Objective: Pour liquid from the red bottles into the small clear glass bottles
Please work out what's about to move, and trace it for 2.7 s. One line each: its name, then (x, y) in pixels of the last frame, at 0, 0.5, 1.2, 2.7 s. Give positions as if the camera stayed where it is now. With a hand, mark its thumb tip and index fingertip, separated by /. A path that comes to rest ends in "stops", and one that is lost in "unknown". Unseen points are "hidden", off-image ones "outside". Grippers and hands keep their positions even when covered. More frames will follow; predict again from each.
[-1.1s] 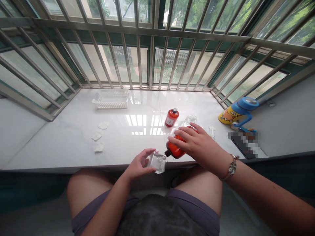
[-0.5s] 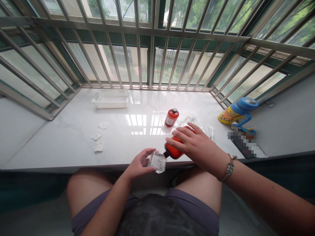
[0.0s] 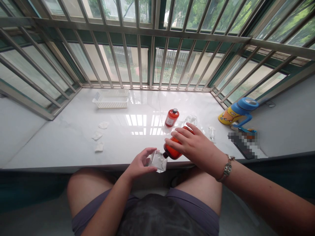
left hand: (156, 170)/(156, 150) (157, 169)/(156, 149) (157, 168)/(156, 148) (153, 165)/(150, 147)
right hand: (178, 144)/(167, 141) (175, 145)/(166, 143) (174, 144)/(165, 143) (178, 151)/(170, 136)

